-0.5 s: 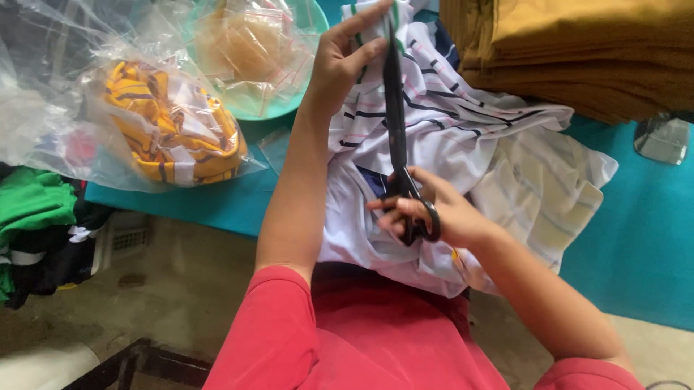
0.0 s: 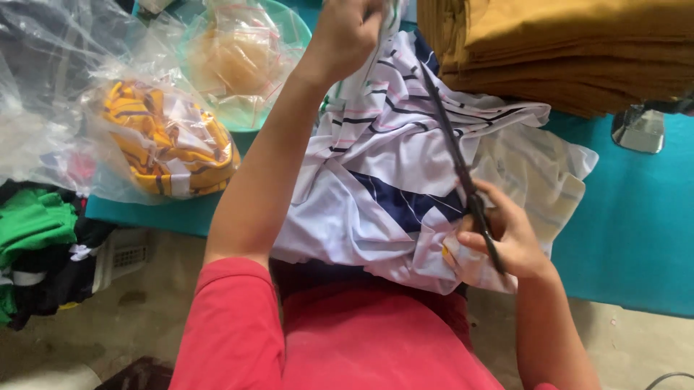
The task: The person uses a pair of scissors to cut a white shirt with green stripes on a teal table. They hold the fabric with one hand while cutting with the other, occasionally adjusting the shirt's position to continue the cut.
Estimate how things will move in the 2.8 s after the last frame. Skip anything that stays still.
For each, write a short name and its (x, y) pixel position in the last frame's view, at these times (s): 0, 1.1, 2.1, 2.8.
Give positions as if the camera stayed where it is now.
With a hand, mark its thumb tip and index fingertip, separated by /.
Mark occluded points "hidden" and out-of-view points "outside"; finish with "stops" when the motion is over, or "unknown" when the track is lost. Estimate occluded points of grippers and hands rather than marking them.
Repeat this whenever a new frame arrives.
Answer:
black scissors: (463, 173) (608, 91) (496, 93) (435, 127)
white shirt with green stripes: (374, 70) (481, 156) (442, 145) (433, 128)
left hand: (380, 22)/(409, 5) (421, 129)/(461, 110) (425, 122)/(440, 100) (387, 91)/(384, 47)
right hand: (458, 236)/(462, 182) (567, 144)/(623, 87) (482, 152)/(487, 85) (459, 171)/(424, 135)

